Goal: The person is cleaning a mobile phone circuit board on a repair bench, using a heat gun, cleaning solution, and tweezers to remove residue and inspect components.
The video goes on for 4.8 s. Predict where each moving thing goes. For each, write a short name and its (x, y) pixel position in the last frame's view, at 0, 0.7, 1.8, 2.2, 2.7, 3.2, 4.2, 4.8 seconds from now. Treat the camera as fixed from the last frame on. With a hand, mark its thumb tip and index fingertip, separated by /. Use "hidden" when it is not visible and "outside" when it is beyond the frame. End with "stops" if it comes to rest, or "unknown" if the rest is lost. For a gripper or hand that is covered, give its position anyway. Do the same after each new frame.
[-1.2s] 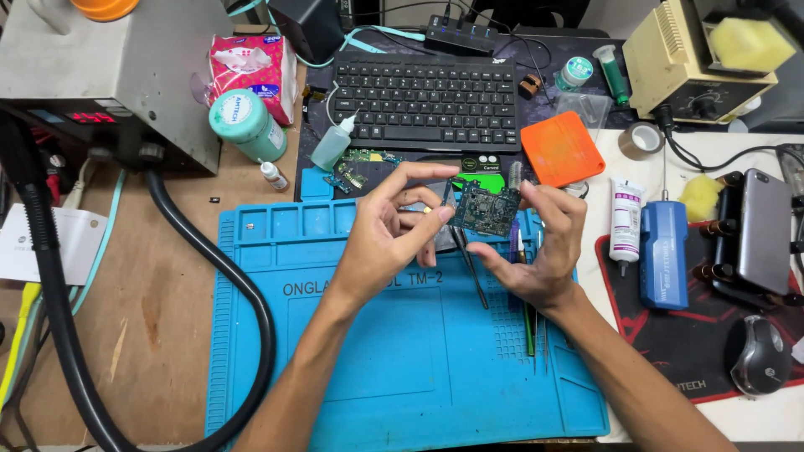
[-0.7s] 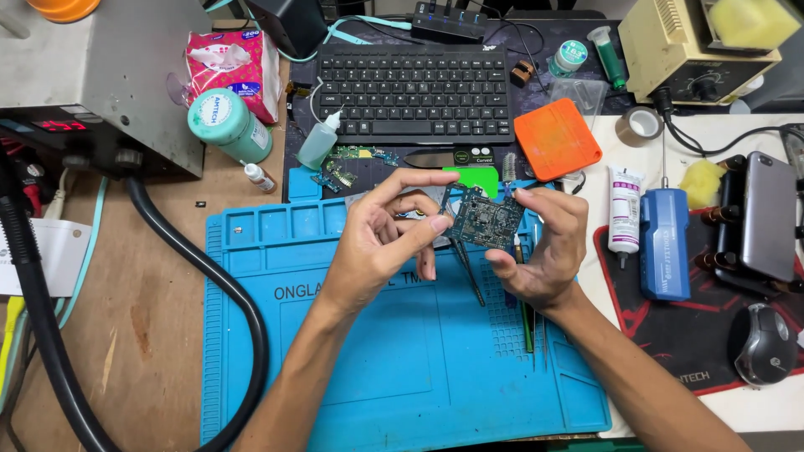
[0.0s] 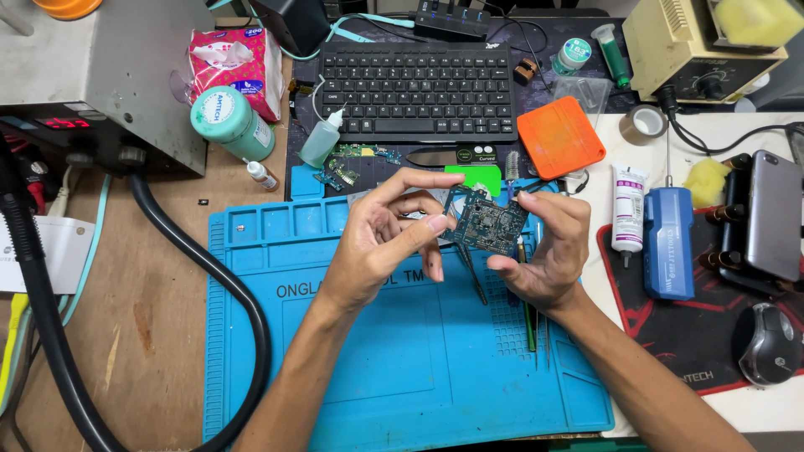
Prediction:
small dark blue phone circuit board: (486, 222) (485, 218) (465, 213) (466, 211) (475, 214) (478, 216) (463, 210) (450, 203)
left hand: (443, 222)/(459, 182) (443, 217)/(456, 180) (434, 190)/(449, 202) (434, 194)/(446, 206) (448, 204)/(452, 218) (452, 205)/(454, 225) (433, 192)/(443, 208) (425, 185)/(432, 201)
right hand: (487, 267)/(528, 195) (483, 266)/(526, 188) (453, 233)/(495, 170) (464, 231)/(500, 176) (489, 240)/(497, 180) (499, 239)/(495, 193) (464, 230)/(499, 178) (456, 221)/(484, 167)

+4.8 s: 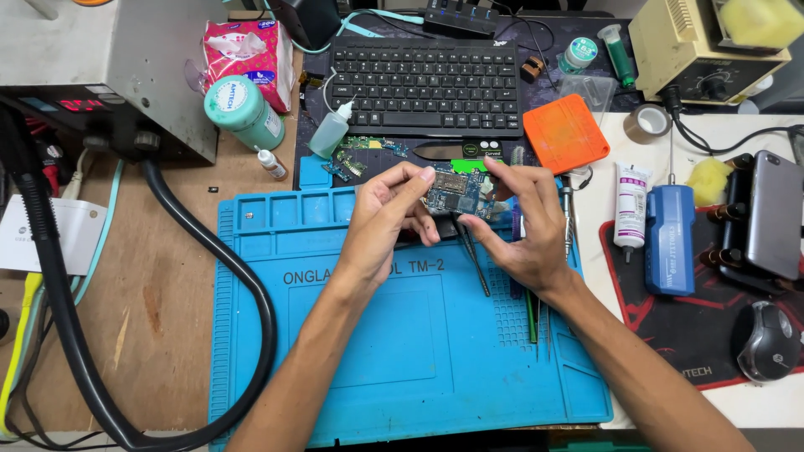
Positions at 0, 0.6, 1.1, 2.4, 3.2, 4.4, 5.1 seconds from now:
small dark blue phone circuit board: (457, 193) (440, 172) (409, 171) (406, 204) (414, 210) (447, 173) (407, 165)
left hand: (433, 175)/(440, 191) (414, 162)/(426, 174) (388, 159)/(403, 147) (353, 146)/(443, 186) (375, 146)/(448, 190) (424, 171)/(427, 160) (369, 158)/(376, 151)
right hand: (463, 212)/(492, 158) (458, 194)/(473, 143) (430, 196)/(431, 138) (483, 189)/(476, 175) (430, 231)/(428, 186) (456, 195)/(471, 149) (432, 164)/(422, 144)

